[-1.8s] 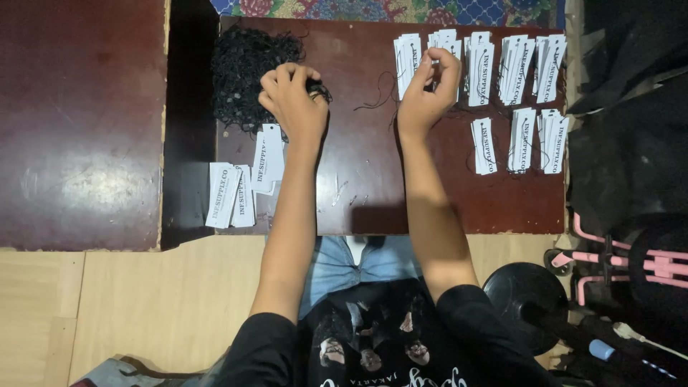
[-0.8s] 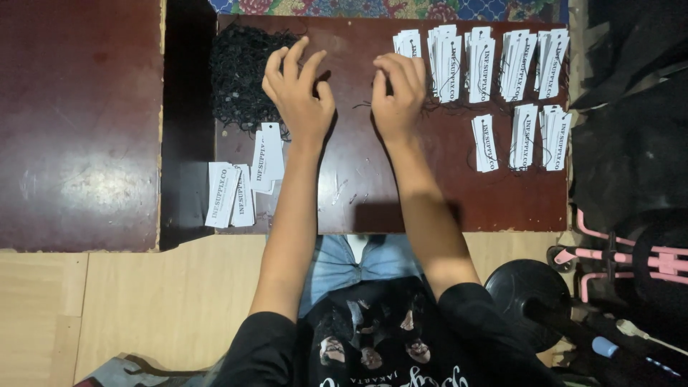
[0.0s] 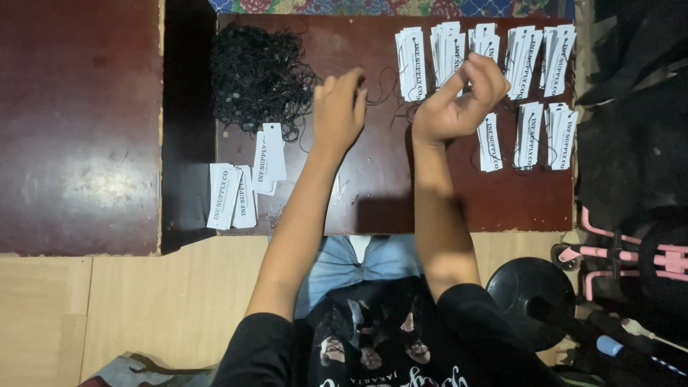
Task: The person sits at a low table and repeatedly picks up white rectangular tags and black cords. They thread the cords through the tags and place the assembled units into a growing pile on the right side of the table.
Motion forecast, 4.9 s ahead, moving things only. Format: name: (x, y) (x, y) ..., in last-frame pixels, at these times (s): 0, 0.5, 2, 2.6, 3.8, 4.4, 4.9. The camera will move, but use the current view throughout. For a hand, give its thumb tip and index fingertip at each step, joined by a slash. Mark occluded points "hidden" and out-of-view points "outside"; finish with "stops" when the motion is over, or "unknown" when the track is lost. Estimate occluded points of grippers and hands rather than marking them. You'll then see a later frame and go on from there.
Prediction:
white printed tag: (273, 152) (273, 152) (273, 152) (274, 125) (372, 59) (361, 63) (357, 58)
thin black cord: (316, 95) hidden hidden hidden (348, 65) (345, 71) (351, 75)
left hand: (362, 92)/(364, 77) (370, 82)/(378, 59) (343, 63)/(357, 72) (345, 67)/(358, 72) (355, 54)/(361, 49) (344, 49)/(351, 64) (352, 51)/(358, 65)
right hand: (467, 70)/(467, 62) (452, 67)/(446, 62) (266, 159)/(281, 142) (279, 150)/(279, 151) (362, 55)/(370, 37) (355, 66)/(360, 36) (363, 62)/(354, 39)

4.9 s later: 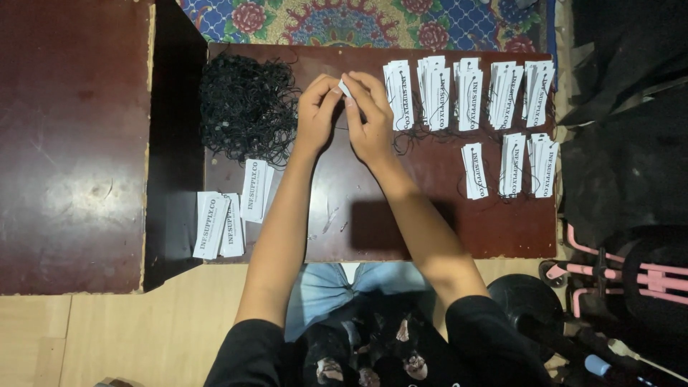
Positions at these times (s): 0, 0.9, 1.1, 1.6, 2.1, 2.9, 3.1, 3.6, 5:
white printed tag: (346, 91) (347, 103) (350, 102) (333, 102) (325, 97) (341, 92) (338, 91) (394, 76) (474, 161)
thin black cord: (340, 108) (345, 107) (348, 99) (339, 93) (328, 96) (343, 96) (341, 94) hidden (473, 156)
left hand: (341, 84)/(347, 97) (342, 91)/(344, 106) (349, 91)/(349, 106) (318, 75)/(325, 79) (307, 72)/(313, 72) (327, 82)/(330, 77) (322, 83)/(326, 77) (302, 76)/(319, 71) (303, 68)/(325, 77)
right hand: (352, 96)/(343, 75) (351, 94)/(344, 91) (357, 94)/(351, 95) (356, 116)/(350, 123) (338, 114)/(334, 117) (342, 103)/(345, 88) (338, 100)/(346, 87) (383, 100)/(397, 89) (478, 166)/(491, 151)

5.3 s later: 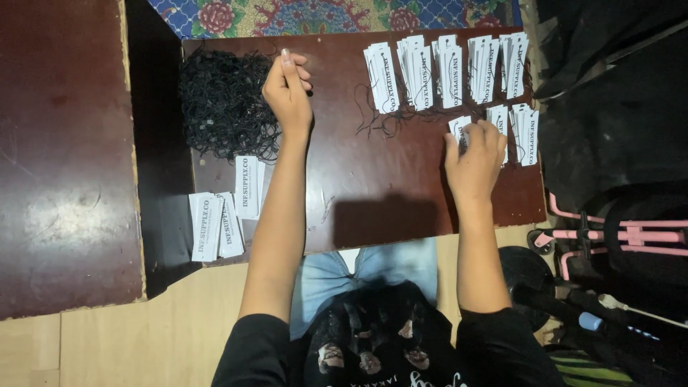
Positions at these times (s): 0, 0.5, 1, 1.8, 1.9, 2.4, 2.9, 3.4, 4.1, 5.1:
thin black cord: hidden hidden (297, 94) (310, 82) (318, 74) (311, 82) (290, 89) (299, 80) (302, 78) (303, 76)
left hand: (284, 58)/(307, 66) (283, 58)/(306, 66) (254, 66)/(279, 83) (293, 70)/(306, 94) (306, 68)/(318, 89) (295, 62)/(306, 63) (265, 58)/(277, 59) (283, 60)/(292, 64) (291, 61)/(301, 66) (292, 59)/(301, 61)
right hand: (455, 135)/(466, 131) (447, 123)/(461, 114) (307, 89)/(300, 76) (317, 71)/(310, 67) (330, 66)/(321, 57) (326, 101)/(330, 109) (319, 132)/(325, 134) (255, 146)/(272, 143) (259, 159)/(232, 155) (242, 159)/(240, 158)

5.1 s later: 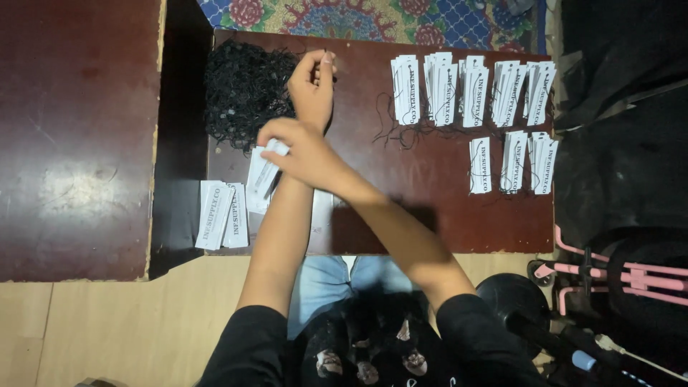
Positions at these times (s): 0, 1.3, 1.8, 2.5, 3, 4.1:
white printed tag: (267, 170) (358, 90) (366, 86) (365, 88) (365, 104) (350, 82)
thin black cord: (334, 75) (342, 77) (352, 81) (359, 87) (367, 83) (358, 92)
left hand: (326, 57)/(335, 61) (342, 67)/(348, 60) (357, 73)/(363, 69) (362, 78)/(369, 77) (365, 78)/(369, 85) (331, 58)/(337, 59)
right hand: (265, 149)/(263, 148) (361, 101)/(353, 70) (365, 90)/(361, 61) (367, 82)/(362, 77) (374, 83)/(369, 84) (378, 92)/(376, 96)

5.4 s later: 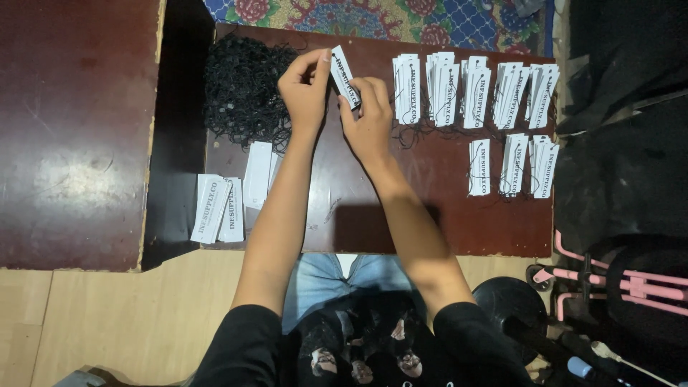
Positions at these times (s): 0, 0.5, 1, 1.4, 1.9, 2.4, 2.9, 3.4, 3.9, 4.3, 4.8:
white printed tag: (345, 77) (350, 72) (344, 72) (339, 69) (327, 64) (330, 63) stops
thin black cord: (347, 83) (354, 78) (347, 74) (342, 71) (331, 67) stops
left hand: (325, 55)/(331, 53) (349, 66)/(347, 78) (348, 66)/(343, 85) (343, 63)/(337, 86) (324, 55)/(323, 83) (331, 57)/(332, 68) (339, 61)/(339, 68) (340, 60)/(336, 76) (337, 60)/(338, 67) stops

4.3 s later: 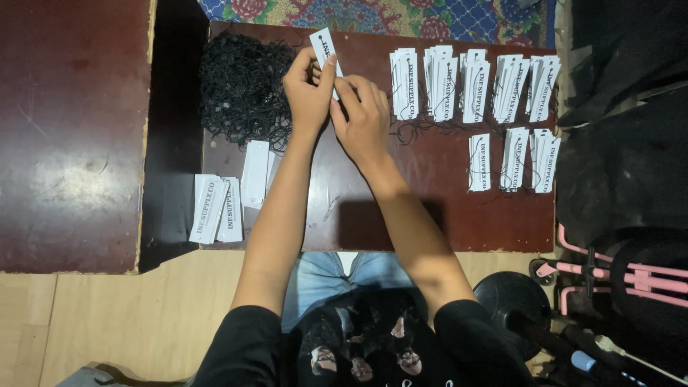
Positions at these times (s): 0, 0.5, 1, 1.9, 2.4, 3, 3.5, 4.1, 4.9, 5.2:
white printed tag: (328, 62) (328, 63) (332, 63) (493, 158) (479, 162) stops
thin black cord: (328, 59) (329, 60) (333, 60) (493, 158) (480, 162) (481, 158) (473, 161) stops
thin black cord: hidden hidden hidden hidden hidden hidden (314, 100) (313, 94) (325, 82) (325, 79)
left hand: (332, 56)/(333, 63) (330, 56)/(333, 63) (335, 56)/(336, 59) (329, 54)/(338, 56) (328, 54)/(337, 55) (317, 51)/(333, 55) (251, 67)/(287, 59) (268, 63)/(302, 62) (308, 59)/(328, 77) (309, 57)/(327, 77)
right hand: (336, 96)/(335, 80) (336, 98)/(337, 82) (337, 97)/(340, 80) (489, 180)/(496, 172) (477, 179)/(485, 173) (474, 163)/(485, 154) (376, 119)/(370, 115) (319, 93)/(321, 94) (330, 82)/(336, 89) (334, 82)/(330, 81)

